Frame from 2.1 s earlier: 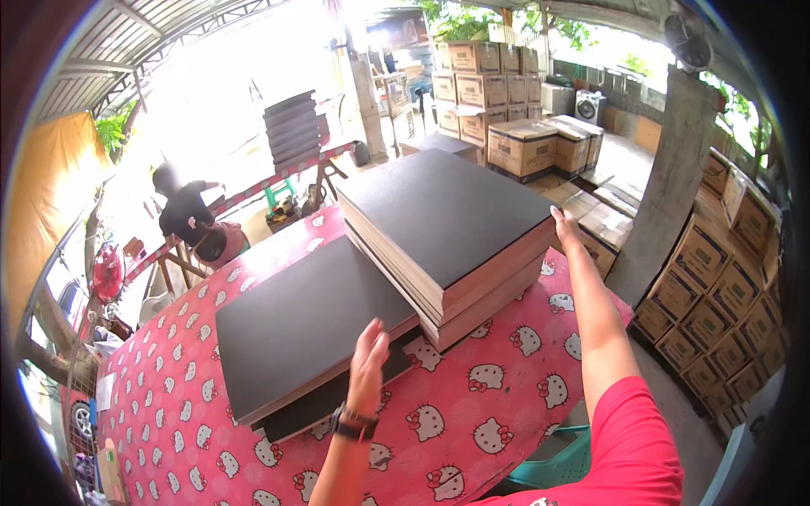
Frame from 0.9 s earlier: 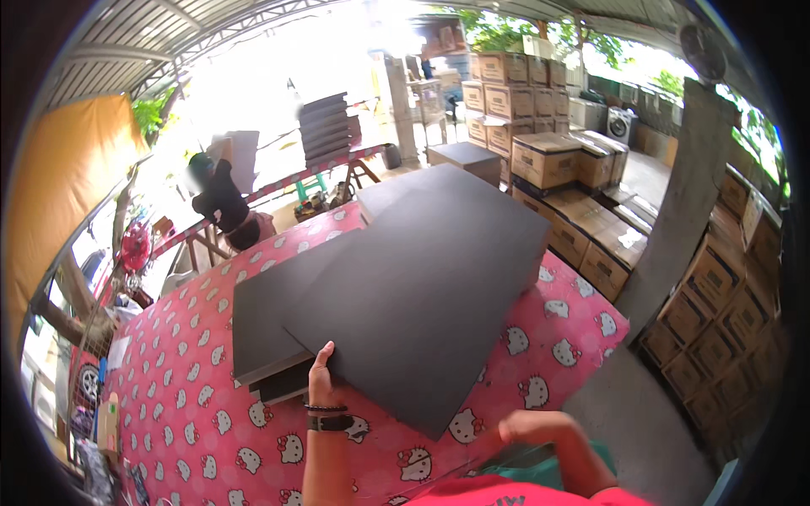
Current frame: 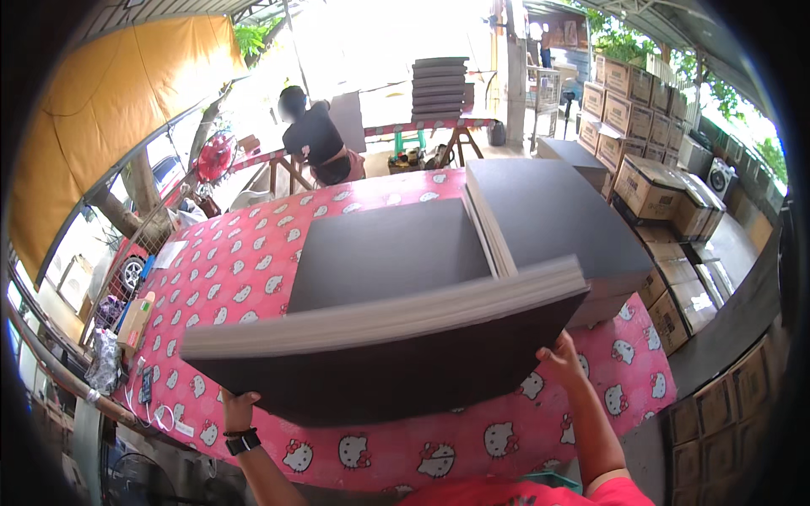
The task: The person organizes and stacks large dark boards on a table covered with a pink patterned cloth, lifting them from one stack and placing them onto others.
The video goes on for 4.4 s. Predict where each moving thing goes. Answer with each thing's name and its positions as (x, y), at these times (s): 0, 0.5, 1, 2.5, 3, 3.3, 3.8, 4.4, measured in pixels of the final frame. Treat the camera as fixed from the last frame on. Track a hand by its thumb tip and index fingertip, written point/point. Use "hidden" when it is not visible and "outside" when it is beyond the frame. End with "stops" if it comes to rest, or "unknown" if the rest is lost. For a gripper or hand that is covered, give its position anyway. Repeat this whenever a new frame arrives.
bundle of large dark boards: (395, 354) (396, 350) (395, 371) (443, 367) (447, 368) (445, 372) (466, 372) (460, 368)
left hand: (258, 390)/(240, 364) (250, 373)/(241, 348) (250, 388)/(234, 366) (363, 328)/(321, 331) (361, 326)/(321, 329) unknown
right hand: (546, 345)/(541, 316) (528, 358)/(524, 326) (535, 377)/(530, 364) (553, 394)/(602, 330) (565, 397)/(611, 340) (575, 388)/(605, 323) (583, 382)/(598, 326) (558, 393)/(595, 342)

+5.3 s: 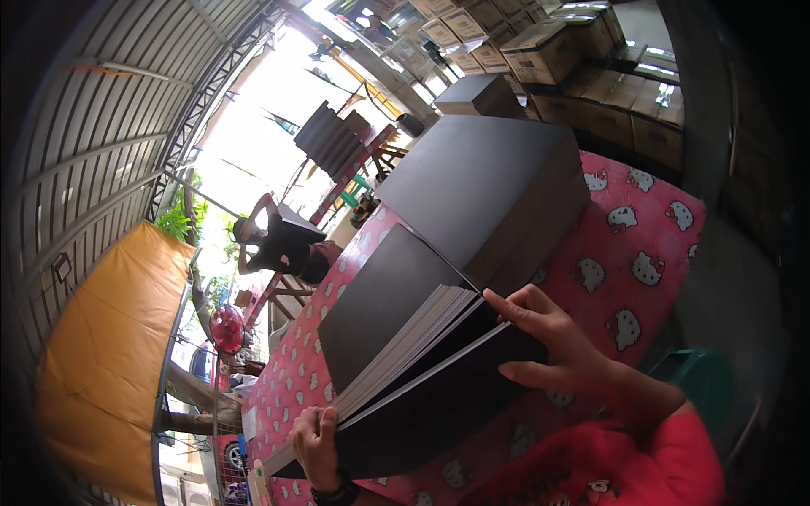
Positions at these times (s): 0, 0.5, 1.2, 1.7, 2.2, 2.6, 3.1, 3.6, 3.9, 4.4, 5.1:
bundle of large dark boards: (411, 395) (406, 397) (403, 400) (402, 399) (400, 395) (397, 398) (397, 398) (393, 397) (392, 399) (388, 399) (385, 398)
right hand: (504, 371)/(488, 294) (511, 371)/(491, 299) (510, 367)/(489, 289) (517, 350)/(492, 288) (507, 368)/(488, 290) (514, 355)/(487, 287) (514, 368)/(494, 298) (506, 357)/(481, 283) (504, 359)/(480, 287) (508, 354)/(486, 287) (500, 358)/(477, 280)

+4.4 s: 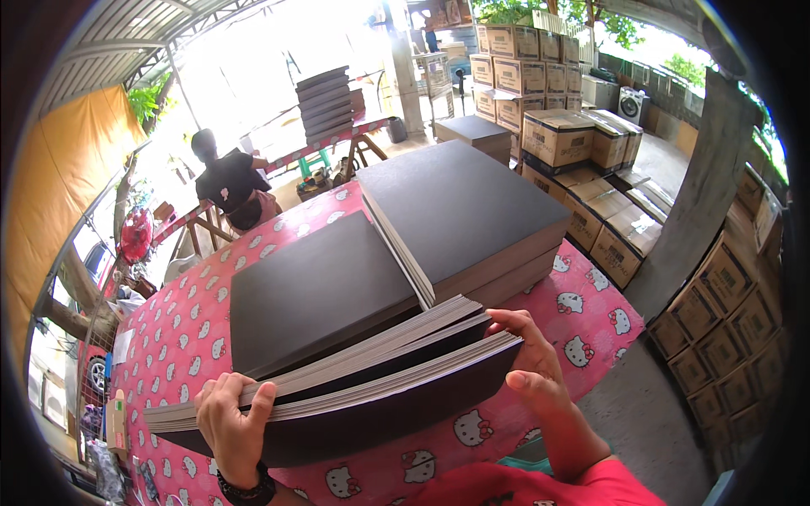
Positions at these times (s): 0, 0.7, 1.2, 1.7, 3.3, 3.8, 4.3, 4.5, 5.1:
left hand: (271, 384)/(250, 394) (264, 381)/(248, 394) (267, 370)/(265, 386) (278, 368)/(271, 382) (285, 378)/(278, 387) (284, 377)/(277, 386) (279, 375)/(270, 396) stops
right hand: (511, 378)/(490, 311) (504, 380)/(484, 302) (493, 383)/(492, 308) (514, 371)/(495, 300) (506, 373)/(484, 312) (506, 376)/(483, 307) (516, 368)/(485, 306) (512, 374)/(480, 302) (506, 379)/(483, 312)

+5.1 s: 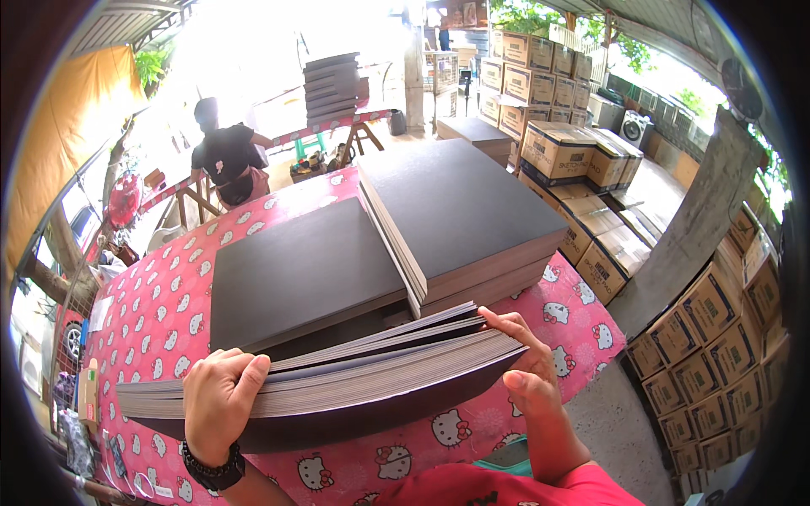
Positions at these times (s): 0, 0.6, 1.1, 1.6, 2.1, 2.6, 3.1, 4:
bundle of large dark boards: (335, 386) (307, 395) (294, 431) (248, 357) (230, 292) (257, 277) (277, 279) (282, 288)
left hand: (264, 356)/(253, 379) (193, 433)/(114, 397) (197, 437)/(199, 417) (210, 447)/(210, 432) (272, 382)/(284, 367) (321, 332)/(306, 333) (288, 335)/(289, 336) (275, 388)/(278, 381)
right hand: (506, 381)/(484, 311) (466, 371)/(465, 326) (496, 353)/(476, 339) (416, 306)/(431, 290) (239, 186)/(250, 166) (317, 210)/(316, 195) (367, 292)/(386, 272) (380, 274)/(387, 265)

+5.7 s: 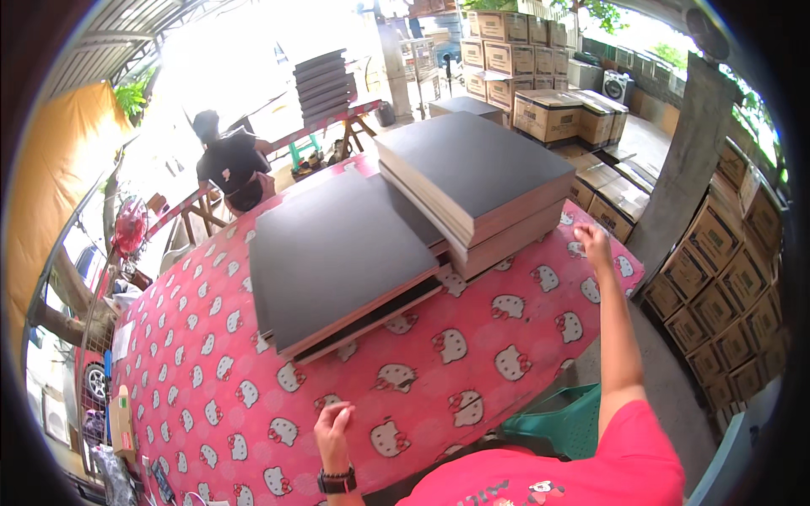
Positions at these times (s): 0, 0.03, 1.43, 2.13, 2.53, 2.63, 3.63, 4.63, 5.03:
bundle of large dark boards: (471, 164) (471, 164) (475, 215) (463, 253) (469, 241) (477, 241) (401, 334) (443, 316) (441, 317)
left hand: (344, 411)/(346, 406) (358, 399)/(360, 394) (409, 291)/(416, 277) (429, 311)/(406, 304) (420, 317)/(414, 308) (413, 312)/(403, 305) (247, 424)/(240, 410) (375, 305)/(329, 310) (379, 303)/(332, 312)
right hand: (577, 231)/(574, 229) (579, 220)/(577, 220) (576, 283)/(569, 272) (458, 154)/(470, 153) (469, 113)/(465, 125) (500, 96)/(494, 101) (537, 288)/(521, 273) (579, 266)/(577, 220) (581, 280)/(583, 229)

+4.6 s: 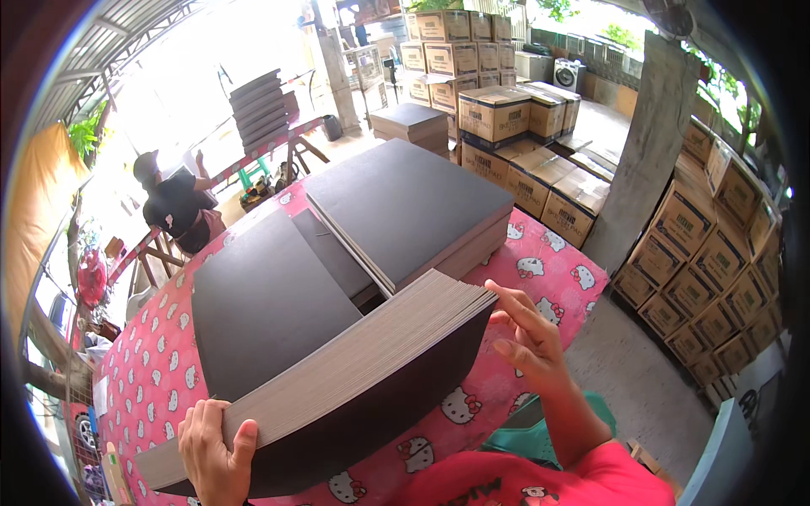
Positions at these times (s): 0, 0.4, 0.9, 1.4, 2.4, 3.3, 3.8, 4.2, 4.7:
right hand: (492, 348)/(492, 282) (498, 360)/(502, 291) (504, 358)/(510, 300) (511, 360)/(498, 285) (518, 356)/(511, 302) (518, 349)/(490, 284) (519, 351)/(499, 291) (517, 359)/(484, 284) (523, 351)/(492, 286)

